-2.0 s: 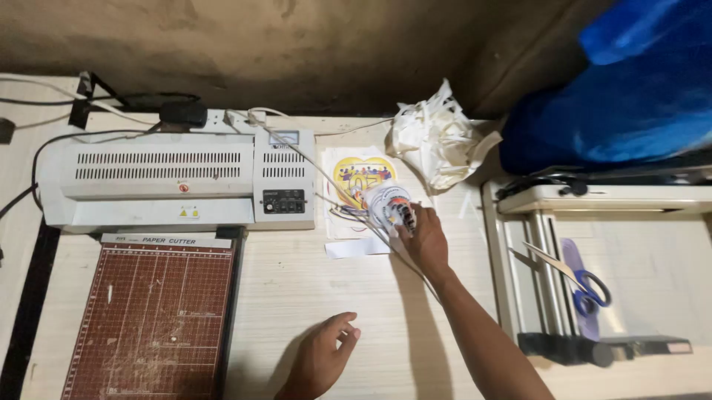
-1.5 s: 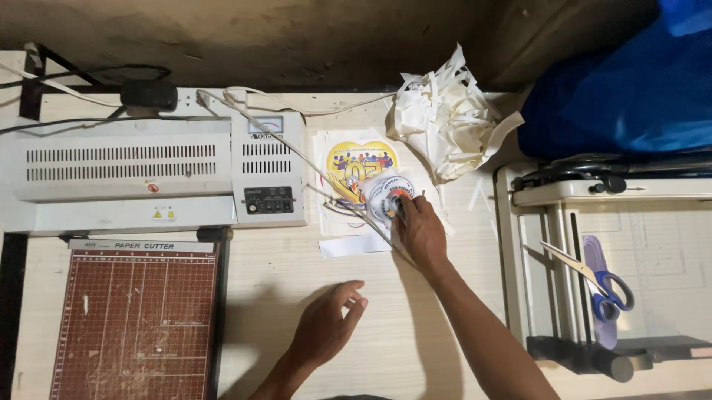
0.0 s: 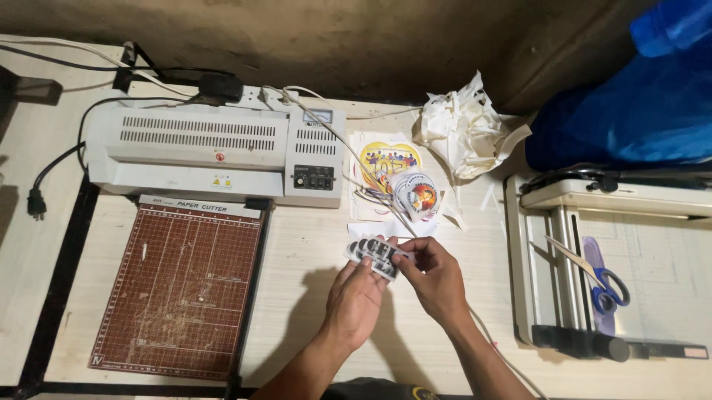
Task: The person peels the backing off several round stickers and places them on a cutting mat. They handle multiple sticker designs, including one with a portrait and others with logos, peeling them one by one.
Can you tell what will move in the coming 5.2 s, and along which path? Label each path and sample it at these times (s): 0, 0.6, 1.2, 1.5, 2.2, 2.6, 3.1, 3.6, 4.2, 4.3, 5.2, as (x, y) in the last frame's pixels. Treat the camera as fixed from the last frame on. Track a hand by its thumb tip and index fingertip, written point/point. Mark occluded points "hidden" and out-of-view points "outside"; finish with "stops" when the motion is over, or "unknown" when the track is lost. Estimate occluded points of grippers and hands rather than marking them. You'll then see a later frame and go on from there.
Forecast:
stack of CFLA text stickers: (376, 256) (361, 286) (352, 259) (330, 266) (190, 282) (182, 237) (169, 208) stops
stack of round orange portrait stickers: (422, 198) (422, 198) (422, 198) (422, 198) (422, 198) (422, 198) (422, 198) (416, 195) (423, 196) (420, 202) (371, 257)
left hand: (367, 259)/(380, 240) (356, 259)/(381, 257) (340, 245)/(358, 238) (330, 259)/(349, 250) (203, 279)/(208, 275) (183, 238)/(182, 235) (160, 208)/(152, 202) (307, 262)/(307, 251) (338, 277)/(338, 271) (350, 263)/(357, 257) (355, 263)/(381, 248)
right hand: (396, 259)/(403, 250) (363, 315)/(352, 245) (363, 282)/(380, 247) (353, 276)/(348, 256) (218, 291)/(214, 267) (218, 257)/(218, 231) (314, 256)/(317, 244) (405, 210)/(431, 176) (412, 213)/(430, 178) (412, 219)/(427, 182) (371, 265)/(388, 242)

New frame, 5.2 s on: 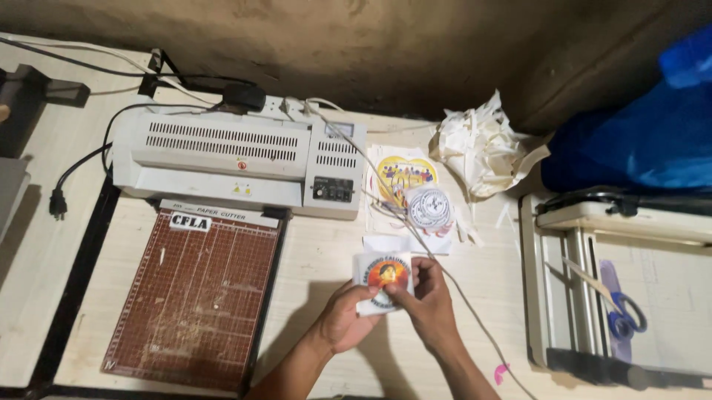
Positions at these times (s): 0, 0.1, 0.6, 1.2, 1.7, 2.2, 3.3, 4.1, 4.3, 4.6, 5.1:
stack of round orange portrait stickers: (387, 278) (383, 280) (374, 283) (376, 274) (384, 275) (368, 276) (371, 281) (361, 278) (370, 280) (369, 280) (346, 271)
stack of round blue Chi-Rho logo stickers: hidden hidden hidden (343, 271) (345, 269) (343, 268) (348, 268) (337, 266) (346, 267) (343, 266) (319, 261)
left hand: (374, 287)/(400, 271) (371, 289)/(389, 271) (362, 287)/(374, 273) (356, 287)/(360, 260) (358, 290)/(361, 260) (354, 285)/(359, 259) (358, 284)/(364, 265) (345, 281)/(355, 262) (353, 281)/(362, 264) (351, 283)/(361, 265) (328, 275)/(336, 257)
right hand: (388, 286)/(406, 263) (385, 286)/(401, 263) (393, 273)/(395, 275) (396, 264)/(394, 259) (388, 271)/(388, 263) (411, 259)/(406, 250) (389, 270)/(392, 262) (419, 259)/(422, 248) (384, 273)/(387, 264) (389, 265)/(388, 269) (425, 249)/(430, 239)

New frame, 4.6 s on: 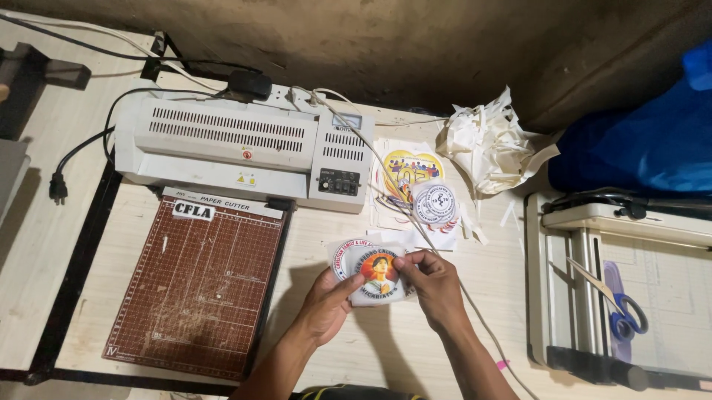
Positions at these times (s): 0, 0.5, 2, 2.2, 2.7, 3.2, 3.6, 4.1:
stack of round orange portrait stickers: (377, 274) (354, 265) (380, 267) (390, 252) (402, 251) (383, 259) (382, 247) (367, 255)
stack of round blue Chi-Rho logo stickers: (353, 260) (328, 254) (345, 258) (361, 263) (354, 272) (355, 275) (358, 270) (343, 276)
left hand: (361, 277)/(371, 259) (337, 268)/(345, 250) (353, 269)/(365, 252) (350, 267)/(359, 249) (332, 269)/(346, 256) (337, 270)/(355, 258) (339, 268)/(357, 257) (320, 275)/(338, 265)
right hand: (398, 260)/(397, 264) (435, 245)/(440, 235) (395, 257)/(395, 260) (408, 249)/(400, 252) (417, 249)/(420, 221) (380, 276)/(379, 237) (392, 259)/(404, 235) (369, 269)/(361, 242)

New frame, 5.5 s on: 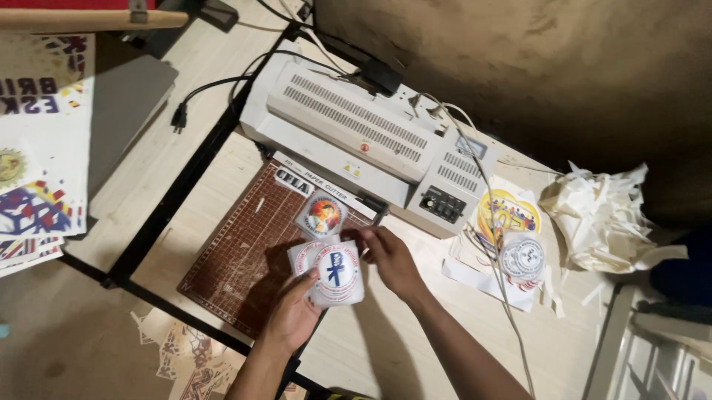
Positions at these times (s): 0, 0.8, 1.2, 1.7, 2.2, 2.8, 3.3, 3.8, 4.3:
stack of round blue Chi-Rho logo stickers: (334, 270) (425, 282) (435, 287) (429, 285) (439, 290) (434, 285) (418, 282) (436, 288) (418, 281)
left hand: (313, 273)/(325, 257) (410, 283)/(416, 259) (423, 289)/(430, 265) (414, 286)/(420, 258) (425, 292)/(433, 269) (414, 284)/(422, 260) (408, 280)/(414, 257) (423, 287)/(431, 269) (401, 277)/(410, 257)
right hand: (366, 233)/(358, 234) (492, 276)/(496, 266) (454, 289)/(455, 285) (509, 285)/(530, 263) (463, 287)/(460, 289) (477, 284)/(468, 277) (496, 276)/(507, 270) (456, 282)/(458, 285) (486, 282)/(504, 256)

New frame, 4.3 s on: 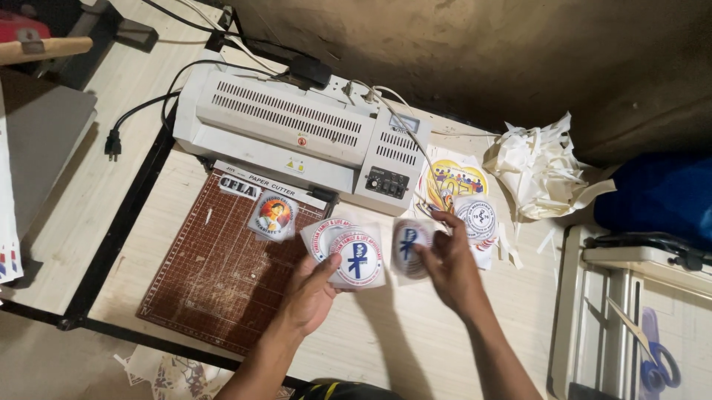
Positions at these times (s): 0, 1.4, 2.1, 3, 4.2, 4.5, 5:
stack of round blue Chi-Rho logo stickers: (355, 259) (369, 257) (368, 256) (358, 250) (354, 250) (351, 252) (342, 256)
left hand: (335, 258)/(347, 239) (350, 259)/(361, 242) (346, 257)/(359, 240) (335, 254)/(347, 238) (341, 256)/(357, 245) (341, 258)/(354, 249) (327, 253)/(347, 249)
right hand: (418, 246)/(431, 220) (392, 248)/(394, 251) (403, 246)/(394, 243) (419, 242)/(419, 230) (399, 245)/(401, 246) (426, 234)/(420, 228) (416, 234)/(424, 226)

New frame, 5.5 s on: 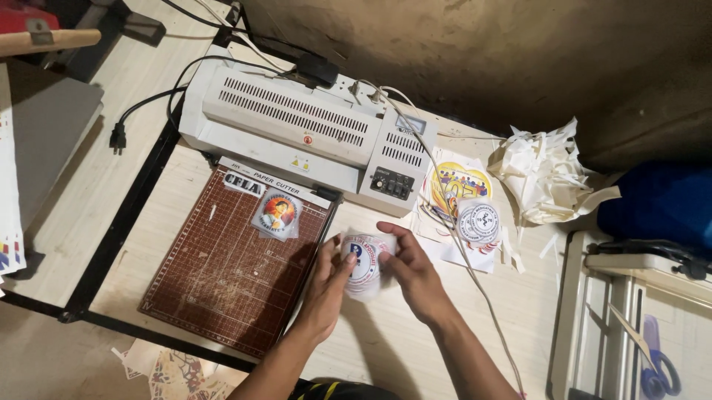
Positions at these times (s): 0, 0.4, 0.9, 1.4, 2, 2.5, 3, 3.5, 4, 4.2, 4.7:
stack of round blue Chi-Rho logo stickers: (363, 261) (320, 265) (288, 275) (293, 229) (295, 214) (280, 218) stops
stack of round black-and-white seal stickers: (478, 222) (478, 222) (478, 222) (478, 222) (478, 222) (486, 224) (484, 225) (509, 241) (374, 266) (306, 259) (274, 272)
left hand: (349, 256)/(343, 240) (312, 273)/(310, 265) (272, 287)/(261, 272) (274, 235)/(257, 210) (301, 217)/(294, 198) (396, 270)/(399, 254) (400, 275)/(402, 261) (415, 280)/(416, 263) (362, 272)/(356, 245) (300, 271)/(295, 258) (267, 278)/(262, 268)
right hand: (380, 256)/(379, 228) (329, 268)/(335, 251) (287, 282)/(291, 262) (299, 241)/(309, 220) (450, 234)/(453, 226) (489, 227)/(487, 190) (486, 226)/(489, 196) (515, 251)/(537, 218) (376, 276)/(379, 254) (312, 271)/(315, 255) (282, 274)/(284, 249)

